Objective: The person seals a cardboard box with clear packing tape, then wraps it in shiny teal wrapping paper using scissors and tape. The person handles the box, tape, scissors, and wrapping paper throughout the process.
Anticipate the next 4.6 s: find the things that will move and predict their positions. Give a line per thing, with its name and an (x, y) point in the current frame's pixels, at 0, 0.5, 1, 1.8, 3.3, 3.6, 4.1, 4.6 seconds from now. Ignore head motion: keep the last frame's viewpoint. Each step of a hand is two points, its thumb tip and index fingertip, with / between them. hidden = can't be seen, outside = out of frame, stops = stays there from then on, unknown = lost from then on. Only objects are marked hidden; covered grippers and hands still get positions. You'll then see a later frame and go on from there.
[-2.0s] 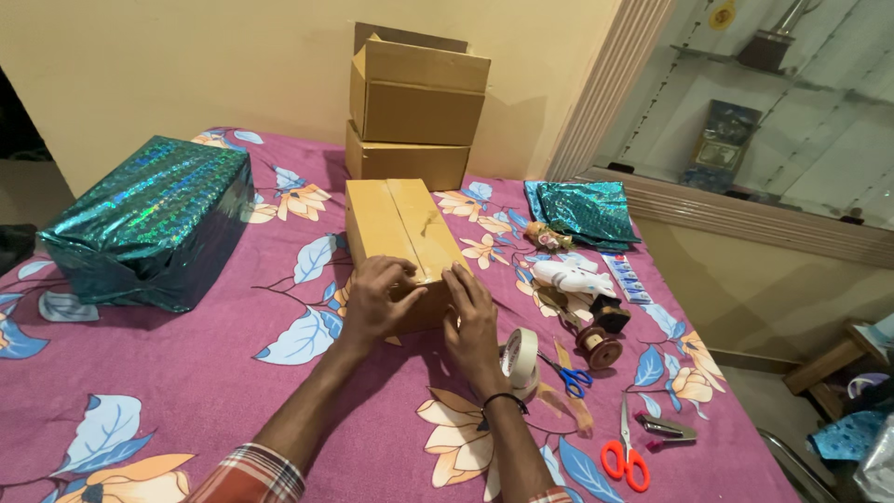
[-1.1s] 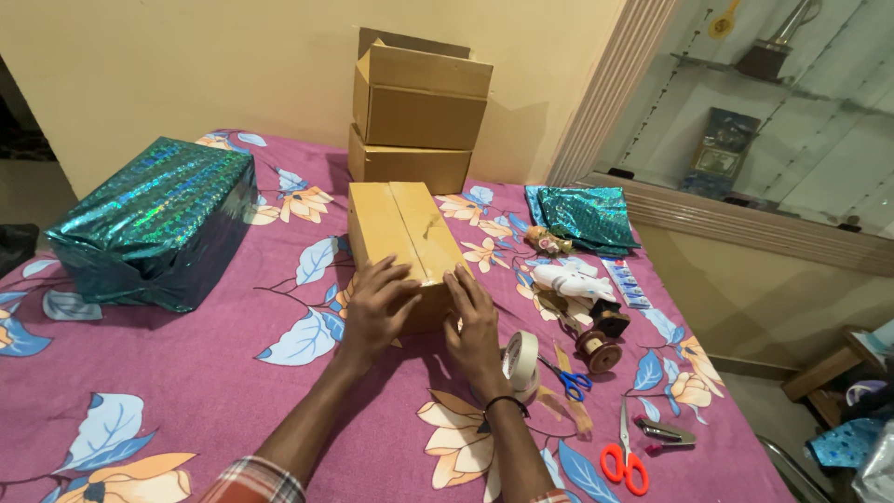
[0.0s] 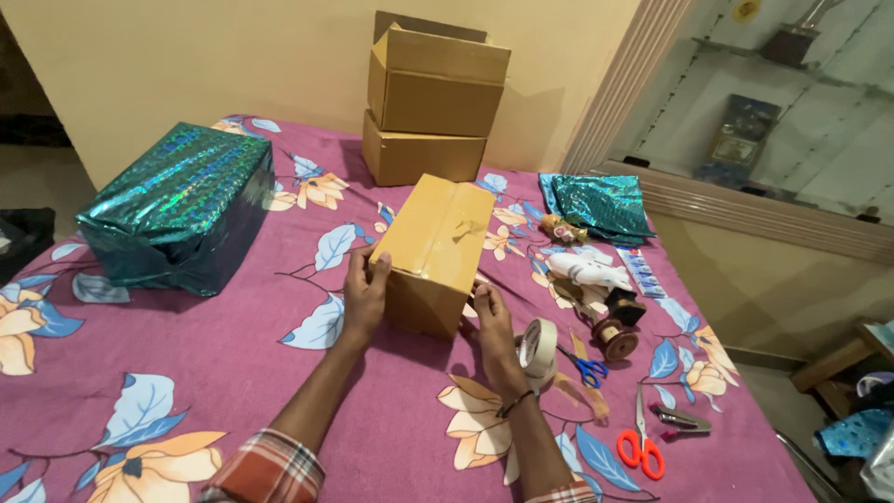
shiny teal wrapping paper sheet: (603, 205) (603, 205) (603, 205) (603, 205) (602, 197) (607, 191) (652, 194) (657, 200)
white tape roll: (538, 348) (538, 348) (535, 345) (533, 322) (519, 328) (519, 328) (519, 328) (545, 311)
clear packing tape roll: (535, 373) (525, 369) (517, 365) (517, 342) (507, 347) (507, 347) (507, 347) (534, 330)
left hand: (384, 258)/(380, 252) (383, 269)/(365, 260) (401, 280)/(371, 265) (504, 348)/(511, 312) (503, 282)/(498, 262) (507, 281)/(500, 262) (514, 289)/(515, 268) (556, 355)/(524, 283)
right hand: (479, 292)/(465, 289) (498, 333)/(514, 310) (505, 383)/(580, 331) (525, 353)/(562, 317) (582, 246)/(577, 238) (605, 218)/(605, 209) (673, 176)/(697, 161) (717, 187)/(727, 192)

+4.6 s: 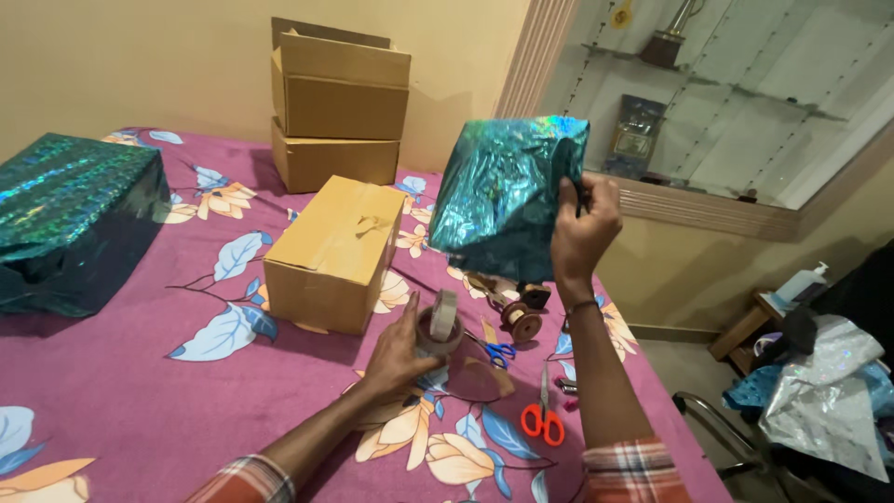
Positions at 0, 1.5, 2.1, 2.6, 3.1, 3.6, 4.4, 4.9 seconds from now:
taped cardboard box: (335, 251) (335, 251) (335, 251) (335, 251) (335, 251) (335, 251) (303, 266) (252, 256)
shiny teal wrapping paper sheet: (508, 196) (576, 296) (515, 299) (514, 298) (514, 291) (539, 263) (438, 239) (367, 279)
left hand: (450, 358)/(415, 290) (460, 299)/(454, 295) (453, 290)/(446, 286) (448, 282)/(447, 290) (430, 265)/(437, 272) (374, 284)/(375, 266) (334, 325)/(306, 275) (192, 297)/(183, 251)
right hand: (565, 180)/(574, 184) (626, 284)/(628, 287) (475, 313)/(486, 297) (475, 320)/(486, 304) (504, 305)/(511, 303) (546, 279)/(557, 271) (475, 266)/(484, 272) (391, 293)/(397, 284)

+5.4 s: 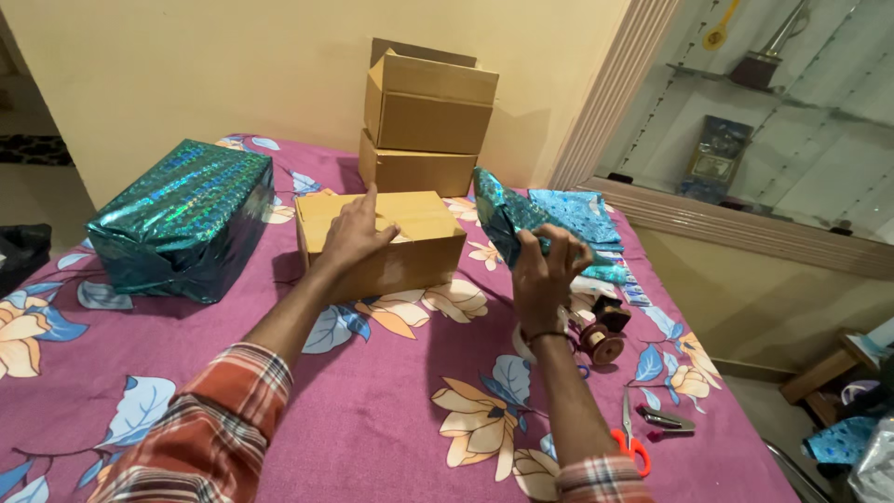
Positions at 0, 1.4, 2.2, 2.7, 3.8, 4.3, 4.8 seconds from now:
shiny teal wrapping paper sheet: (520, 224) (524, 273) stops
orange-handled scissors: (629, 439) (632, 426) (610, 321) (489, 294) (456, 247) (445, 245) (444, 243)
small scrap of brown tape: (453, 230) (453, 230) (453, 230) (382, 224) (396, 232) stops
left hand: (396, 229)/(374, 187) (570, 334)/(573, 305) (456, 268)/(455, 244) (385, 227)/(367, 223) (392, 228)/(392, 225) stops
right hand: (528, 240)/(523, 236) (634, 429)/(648, 419) (601, 335)/(615, 315) (479, 297)/(487, 278) (465, 265)/(456, 241) (450, 266)/(443, 244) (449, 260)/(438, 241)

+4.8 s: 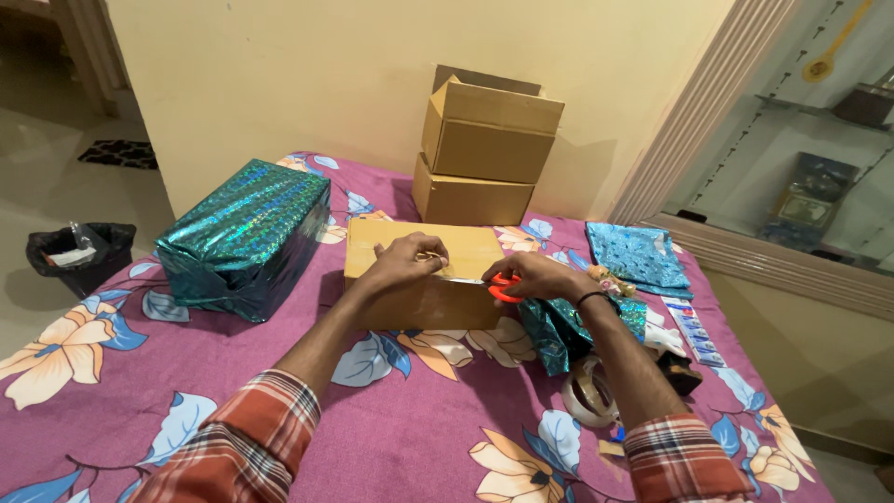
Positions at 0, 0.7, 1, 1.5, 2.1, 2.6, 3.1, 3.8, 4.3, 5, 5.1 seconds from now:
orange-handled scissors: (492, 284) (487, 283) (484, 282) (484, 285) (495, 286) (662, 372) outside outside outside stops
long strip of brown tape: (612, 449) (612, 449) (612, 449) (612, 449) (612, 449) (612, 449) (612, 449) (612, 449) (612, 449) (629, 435) (631, 419)
small scrap of brown tape: (443, 264) (440, 264) (440, 264) (438, 264) (431, 255) (447, 256) (639, 428) (696, 478) hidden hidden hidden
left hand: (444, 263)/(442, 261) (441, 262)/(440, 261) (444, 260)/(441, 258) (440, 262)/(438, 260) (436, 250)/(434, 250) (447, 260)/(447, 233) (630, 424)/(635, 421) (659, 461)/(674, 443) (567, 398)/(574, 378) (524, 390)/(527, 372) (538, 395)/(544, 379)
right hand: (496, 303)/(485, 281) (494, 296)/(483, 280) (488, 300)/(479, 279) (489, 298)/(480, 282) (504, 296)/(493, 279) (644, 365)/(666, 350) (736, 486)/(758, 484) outside (664, 466)/(682, 450) (663, 445)/(661, 443) (664, 450)/(662, 448)

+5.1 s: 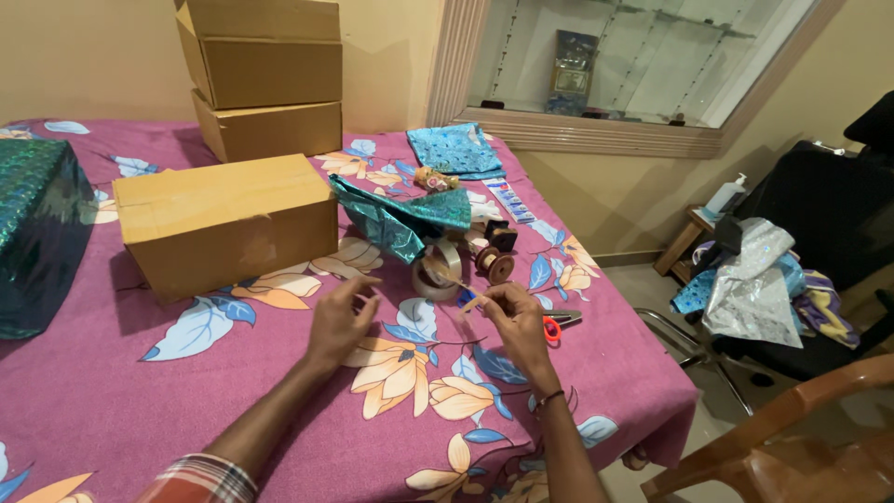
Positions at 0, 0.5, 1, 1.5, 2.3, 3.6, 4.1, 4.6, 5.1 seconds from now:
shiny teal wrapping paper sheet: (400, 215) (404, 204) (406, 207) (395, 214) (398, 203) (375, 226) (395, 211) stops
white tape roll: (440, 263) (440, 263) (440, 263) (440, 263) (440, 263) (433, 274) (440, 270) (433, 258) (425, 250)
long strip of brown tape: (462, 289) (467, 265) (469, 286) (573, 251) (525, 275) hidden hidden hidden hidden
left hand: (380, 298)/(381, 283) (417, 286)/(408, 246) (397, 263)/(409, 229) (399, 288)/(377, 232) (402, 285)/(368, 239) (278, 255)/(272, 242) (404, 288)/(395, 241) (416, 242)/(421, 227) (420, 258)/(429, 259)
right hand: (485, 300)/(484, 299) (513, 275)/(511, 273) (512, 312)/(515, 311) (603, 282)/(605, 288) (528, 271)/(535, 267) (434, 294)/(439, 282) (466, 259)/(453, 260) (453, 245)/(435, 243) (440, 267)/(431, 253)

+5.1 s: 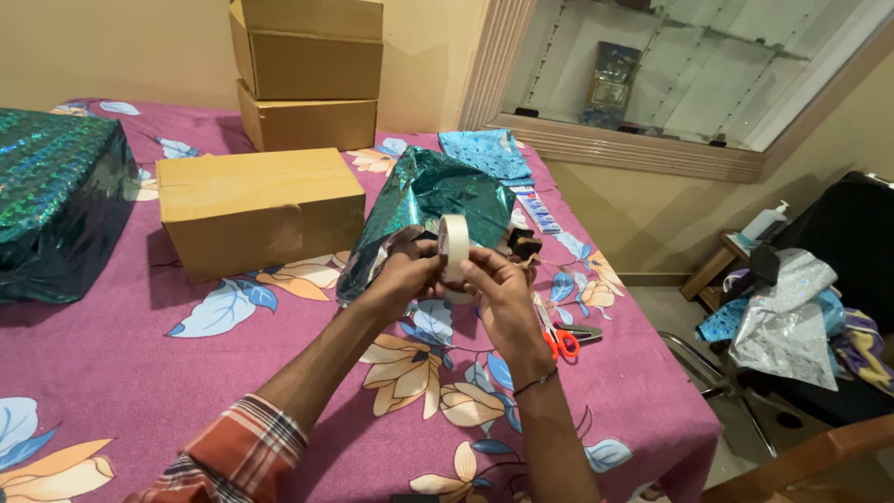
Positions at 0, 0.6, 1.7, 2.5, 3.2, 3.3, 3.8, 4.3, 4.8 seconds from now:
white tape roll: (453, 249) (463, 247) (464, 244) (469, 262) (469, 266) (467, 271) (456, 292) stops
left hand: (447, 256)/(455, 258) (448, 259)/(461, 271) (453, 260)/(460, 269) (449, 270)/(452, 286) (449, 275)/(452, 295) (451, 279)/(451, 302) (456, 278)/(469, 261) (451, 276)/(458, 268) (457, 275)/(462, 273)
right hand: (466, 267)/(459, 252) (463, 274)/(475, 254) (474, 268)/(474, 258) (482, 258)/(494, 237) (490, 256)/(495, 255) (489, 258)/(492, 255) (477, 263)/(478, 263) (476, 261)/(475, 248) (476, 263)/(477, 264)

